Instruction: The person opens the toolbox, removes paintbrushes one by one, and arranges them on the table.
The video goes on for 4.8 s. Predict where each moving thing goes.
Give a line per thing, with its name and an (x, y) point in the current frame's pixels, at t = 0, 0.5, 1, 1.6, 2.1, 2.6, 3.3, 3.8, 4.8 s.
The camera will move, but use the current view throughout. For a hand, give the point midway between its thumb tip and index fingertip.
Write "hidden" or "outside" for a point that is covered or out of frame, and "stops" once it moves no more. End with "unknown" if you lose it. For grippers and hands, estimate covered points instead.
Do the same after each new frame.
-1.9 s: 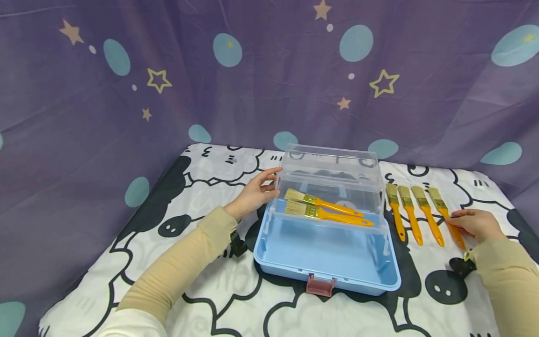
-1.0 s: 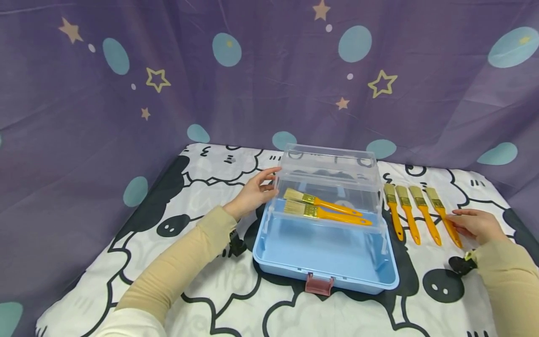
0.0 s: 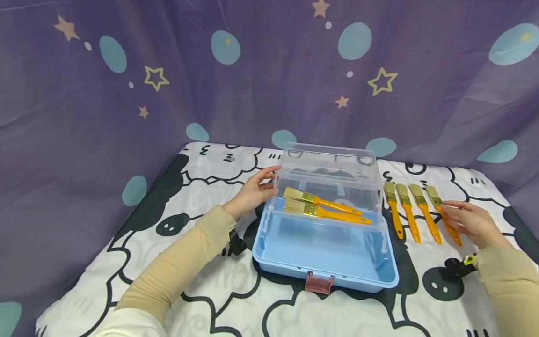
right hand: (432, 205) (418, 201) (406, 203) (396, 198) (392, 191) (385, 183) (363, 173) (344, 175) (322, 199)

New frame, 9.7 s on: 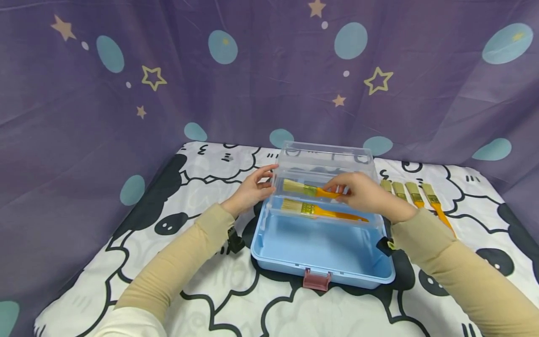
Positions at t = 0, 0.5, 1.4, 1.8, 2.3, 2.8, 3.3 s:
orange-handled paintbrush: (323, 193) (327, 190) (344, 184) (358, 186) (371, 185) (392, 183) (420, 176)
right hand: (324, 194) (326, 192) (344, 188) (357, 190) (372, 192) (391, 191) (418, 185)

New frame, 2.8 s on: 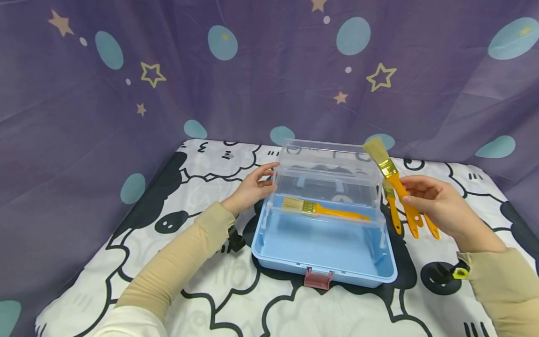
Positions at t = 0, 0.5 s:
orange-handled paintbrush: (395, 182) (423, 175)
right hand: (393, 190) (421, 184)

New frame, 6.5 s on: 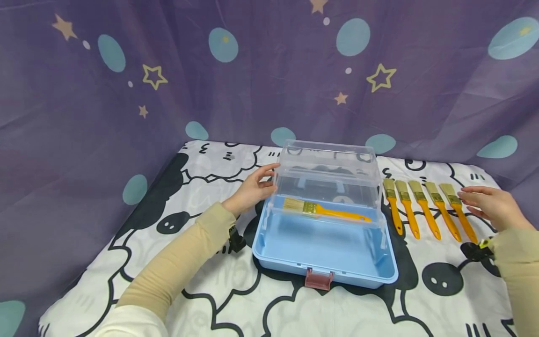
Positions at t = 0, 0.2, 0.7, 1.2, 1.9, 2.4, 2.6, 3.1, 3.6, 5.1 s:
right hand: (455, 192) (450, 188) (431, 179) (416, 175) (398, 176) (386, 177) (376, 180) (351, 184) (329, 196) (316, 209)

